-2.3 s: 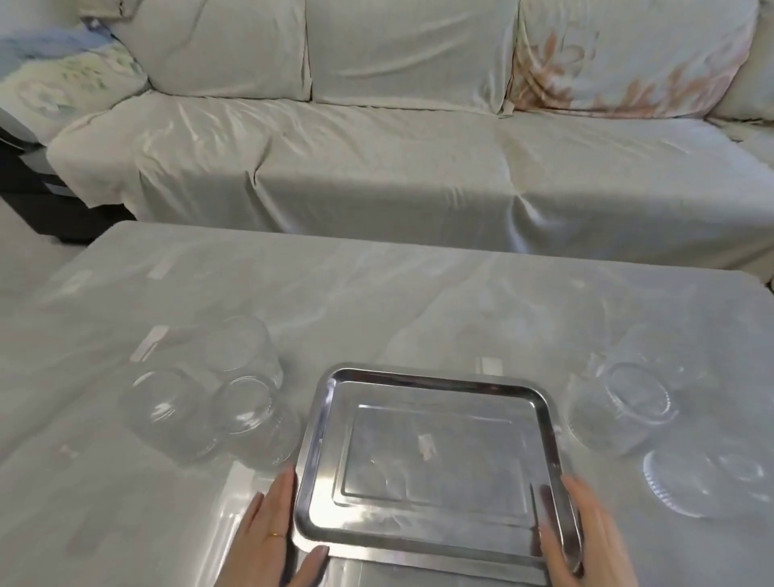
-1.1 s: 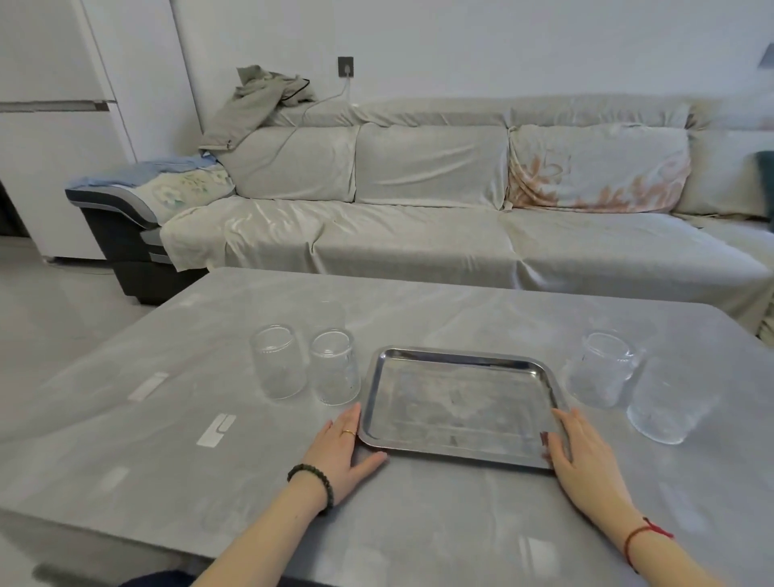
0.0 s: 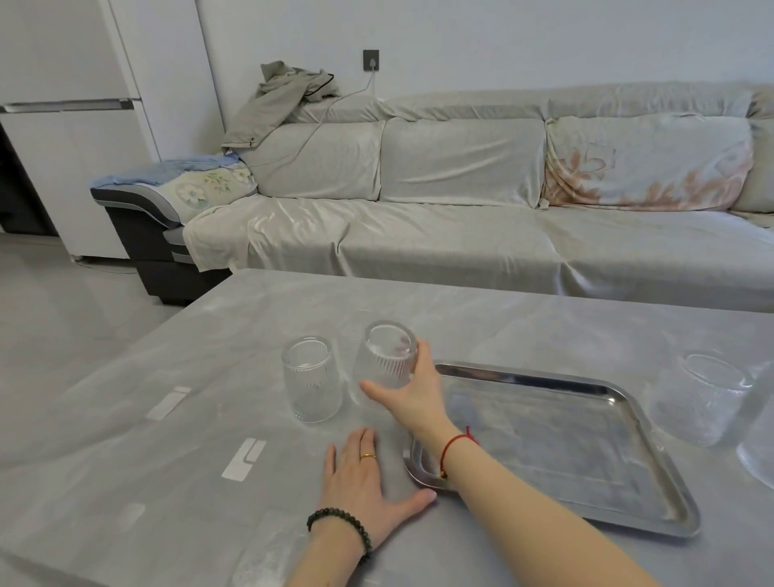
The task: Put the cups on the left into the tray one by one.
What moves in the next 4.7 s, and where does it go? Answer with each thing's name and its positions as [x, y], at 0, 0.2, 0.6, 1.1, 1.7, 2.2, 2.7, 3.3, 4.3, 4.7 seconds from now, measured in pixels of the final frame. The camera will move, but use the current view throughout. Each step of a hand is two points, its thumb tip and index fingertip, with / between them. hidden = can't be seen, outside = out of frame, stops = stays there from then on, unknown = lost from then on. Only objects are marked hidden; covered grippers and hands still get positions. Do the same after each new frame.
ribbed clear glass cup: [385, 363] [425, 335] [468, 373] stops
ribbed clear glass cup: [312, 379] [312, 379] [312, 379] [312, 379] [312, 375] [323, 391] [435, 403] [535, 398] [529, 381] [528, 383]
left hand: [432, 489]/[367, 418] [435, 492]/[388, 414] [430, 484]/[410, 421] [428, 484]/[408, 422] [339, 390]/[276, 352] [347, 414]/[309, 380] [459, 440]/[429, 378] [479, 462]/[435, 393] [450, 497]/[406, 413] [391, 491]/[357, 423]
right hand: [359, 384]/[396, 343] [402, 351]/[441, 312] [443, 388]/[480, 347] [439, 394]/[484, 344] [344, 440]/[351, 378] [314, 441]/[345, 369] [411, 449]/[438, 377] [508, 433]/[547, 385] [510, 414]/[531, 371] [348, 388]/[384, 336]

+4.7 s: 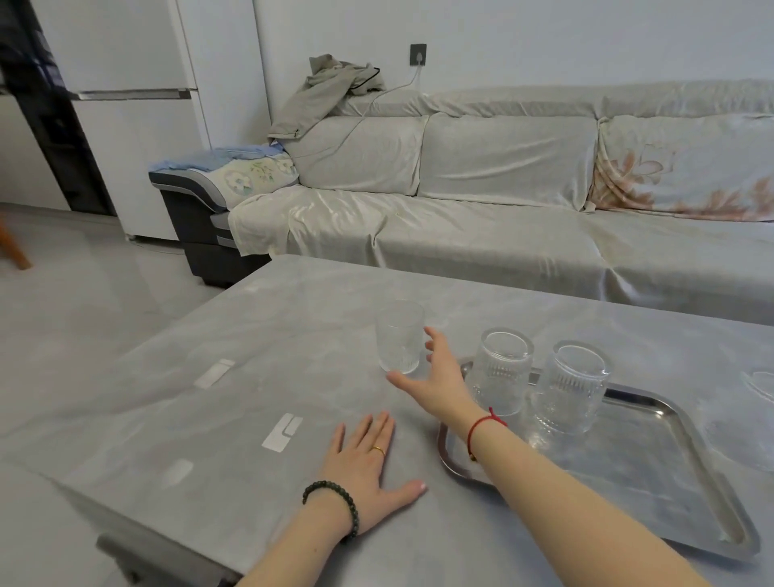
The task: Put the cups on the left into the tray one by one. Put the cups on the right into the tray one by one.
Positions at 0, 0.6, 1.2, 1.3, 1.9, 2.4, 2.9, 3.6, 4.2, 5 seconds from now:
ribbed clear glass cup: [400, 338] [398, 337] [605, 408] [656, 419] [646, 415] [652, 404] [661, 403] [656, 404] [667, 397] [667, 397]
left hand: [422, 479]/[390, 409] [421, 478]/[390, 409] [417, 472]/[389, 410] [418, 470]/[389, 410] [438, 464]/[386, 408] [439, 467]/[385, 407] [436, 463]/[385, 408] stops
right hand: [385, 374]/[422, 327] [375, 356]/[408, 329] [591, 446]/[596, 387] [654, 456]/[662, 394] [626, 412]/[649, 359] [637, 400]/[661, 352] [567, 424]/[599, 394] [637, 416]/[689, 393] outside outside

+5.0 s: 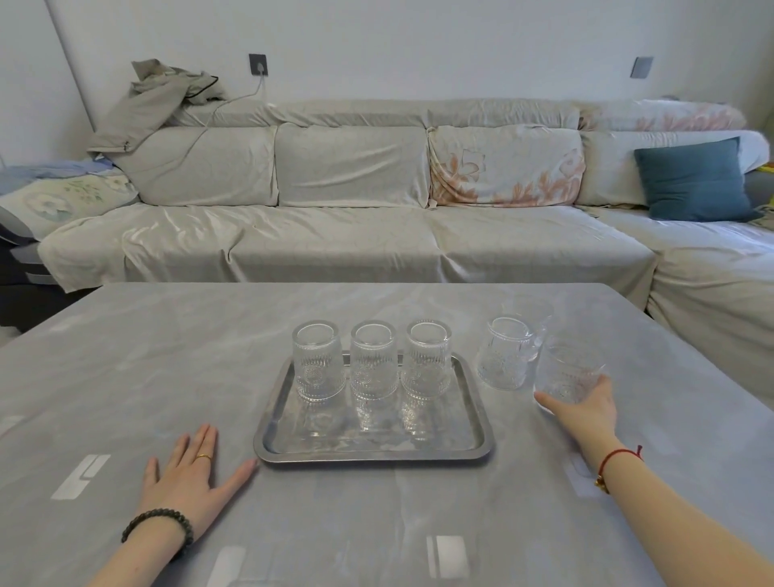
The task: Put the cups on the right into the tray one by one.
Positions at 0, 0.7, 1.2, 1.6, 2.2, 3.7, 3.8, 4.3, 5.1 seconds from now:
ribbed clear glass cup: [567, 378] [383, 382] [316, 401] [309, 404] stops
ribbed clear glass cup: [505, 352] [505, 352] [505, 352] [505, 352] [505, 352] [430, 380] [405, 392] [372, 405] [371, 404]
right hand: [535, 393]/[583, 375] [375, 393]/[394, 340] [299, 393]/[320, 340] [290, 412]/[327, 351] [367, 397]/[381, 361] [405, 401]/[439, 347] [382, 415]/[416, 359] [346, 421]/[390, 366] [516, 351]/[558, 330]

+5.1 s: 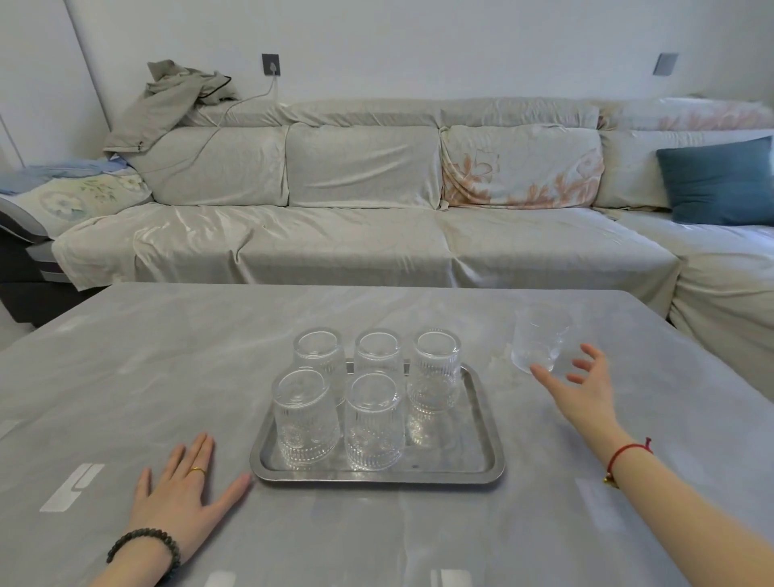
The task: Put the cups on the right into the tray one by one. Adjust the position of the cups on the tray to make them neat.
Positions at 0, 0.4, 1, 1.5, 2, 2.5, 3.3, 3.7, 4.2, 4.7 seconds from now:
ribbed clear glass cup: [539, 339] [540, 341] [523, 374] [483, 391] [439, 421] [436, 421] [436, 417] [441, 417] stops
left hand: [249, 468]/[207, 427] [247, 466]/[207, 423] [247, 468]/[208, 427] [252, 476]/[239, 433] [258, 450]/[253, 430] [267, 452]/[247, 425] [316, 418]/[277, 370] [319, 418]/[285, 370] [299, 324]/[297, 326] [295, 336]/[293, 330]
right hand: [530, 364]/[577, 343] [514, 348]/[565, 330] [503, 398]/[530, 354] [472, 407]/[493, 350] [418, 416]/[436, 357] [418, 407]/[434, 353] [388, 443]/[403, 400] [427, 433]/[469, 381] [467, 319]/[455, 323] [429, 305]/[426, 298]

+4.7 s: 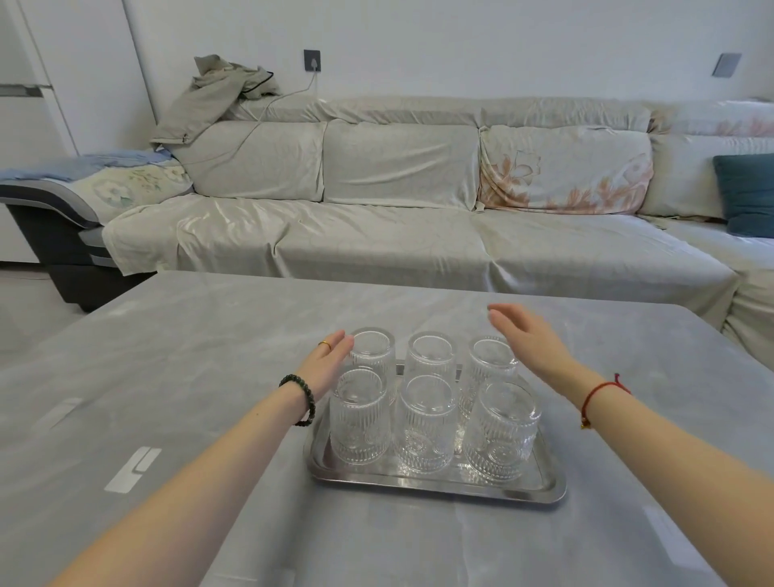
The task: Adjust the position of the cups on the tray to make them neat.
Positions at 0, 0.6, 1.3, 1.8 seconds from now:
left hand: [350, 335]/[344, 329] [330, 386]/[331, 371] [356, 438]/[333, 390] [344, 462]/[322, 398]
right hand: [490, 311]/[484, 304] [444, 338]/[456, 302] [482, 454]/[508, 397] [500, 464]/[541, 413]

